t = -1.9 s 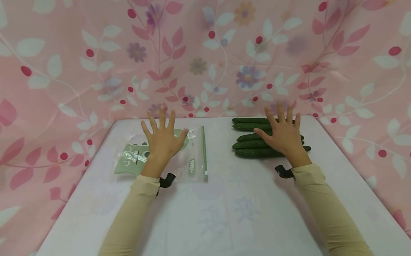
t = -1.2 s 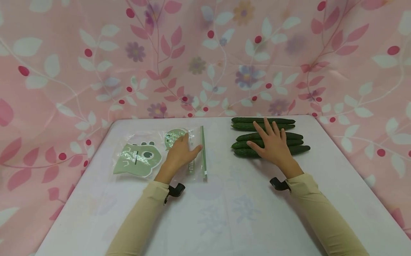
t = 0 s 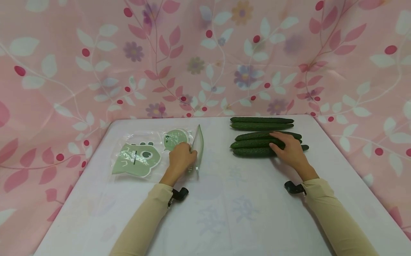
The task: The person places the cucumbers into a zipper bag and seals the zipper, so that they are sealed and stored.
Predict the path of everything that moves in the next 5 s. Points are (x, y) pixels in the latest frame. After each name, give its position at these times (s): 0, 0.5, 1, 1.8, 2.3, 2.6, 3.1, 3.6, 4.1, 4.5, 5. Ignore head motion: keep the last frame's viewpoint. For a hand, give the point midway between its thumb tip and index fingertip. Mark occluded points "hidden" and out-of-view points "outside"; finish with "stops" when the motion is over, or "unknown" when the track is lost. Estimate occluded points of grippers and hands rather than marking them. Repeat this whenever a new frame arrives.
long green cucumber: (268, 152) (268, 152) (269, 151) (268, 153) (261, 149) (244, 143) (231, 143) (231, 145) (224, 139) (215, 138) (207, 140)
left hand: (190, 155) (188, 151) (187, 147) (185, 143) (186, 142) (187, 142) (182, 138) (177, 135) (180, 137) (183, 137) (185, 138)
right hand: (270, 140) (284, 141) (289, 148) (289, 154) (279, 151) (263, 144) (248, 143) (247, 144) (239, 140) (229, 138) (221, 141)

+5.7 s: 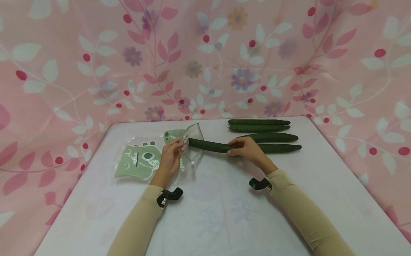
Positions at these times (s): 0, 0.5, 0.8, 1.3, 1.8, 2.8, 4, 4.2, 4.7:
long green cucumber: (207, 146) (206, 141) (201, 140) (196, 140) (195, 144) (186, 141) stops
left hand: (182, 139) (184, 140) (186, 141) (190, 142) stops
right hand: (227, 150) (228, 143) (222, 141) (214, 140) (216, 148) (208, 143) (207, 144) (207, 147) (206, 149)

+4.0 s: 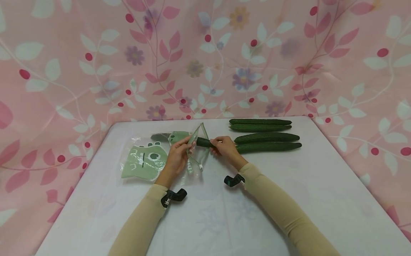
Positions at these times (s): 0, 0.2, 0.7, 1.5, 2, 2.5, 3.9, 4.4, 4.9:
long green cucumber: (186, 140) (186, 141) (186, 141) (184, 140) (179, 142) stops

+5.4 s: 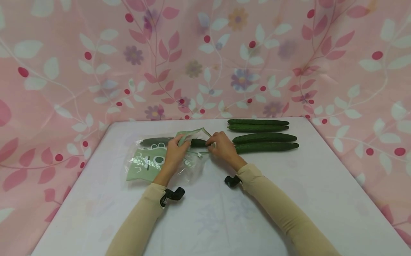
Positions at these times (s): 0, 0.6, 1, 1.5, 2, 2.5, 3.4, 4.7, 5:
right hand: (205, 147) (205, 142) (211, 142) (240, 135) (269, 128) (281, 133) (283, 146) (282, 146) (280, 144)

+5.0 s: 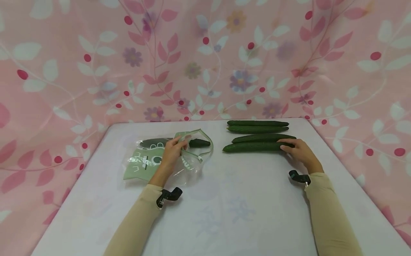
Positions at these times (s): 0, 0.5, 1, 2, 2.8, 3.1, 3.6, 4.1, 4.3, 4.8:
long green cucumber: (259, 146) (255, 136) (248, 136) (230, 139) (215, 143) (207, 144) (199, 145) (193, 145) (191, 145) (186, 146)
right hand: (279, 145) (276, 137) (270, 136) (251, 139) (235, 142) (229, 143) (220, 143) (213, 145) (210, 145) (205, 146)

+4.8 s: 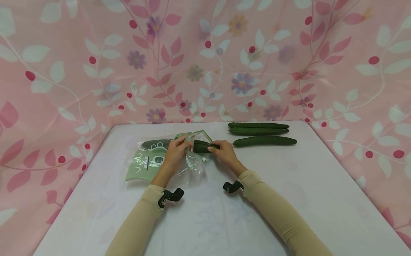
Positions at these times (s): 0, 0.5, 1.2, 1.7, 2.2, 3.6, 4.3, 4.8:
long green cucumber: (188, 147) (190, 150) (188, 149) (186, 151) (185, 149) (177, 148) stops
right hand: (207, 147) (219, 151) (217, 150) (216, 152) (215, 149) (202, 147) (212, 149) (230, 143)

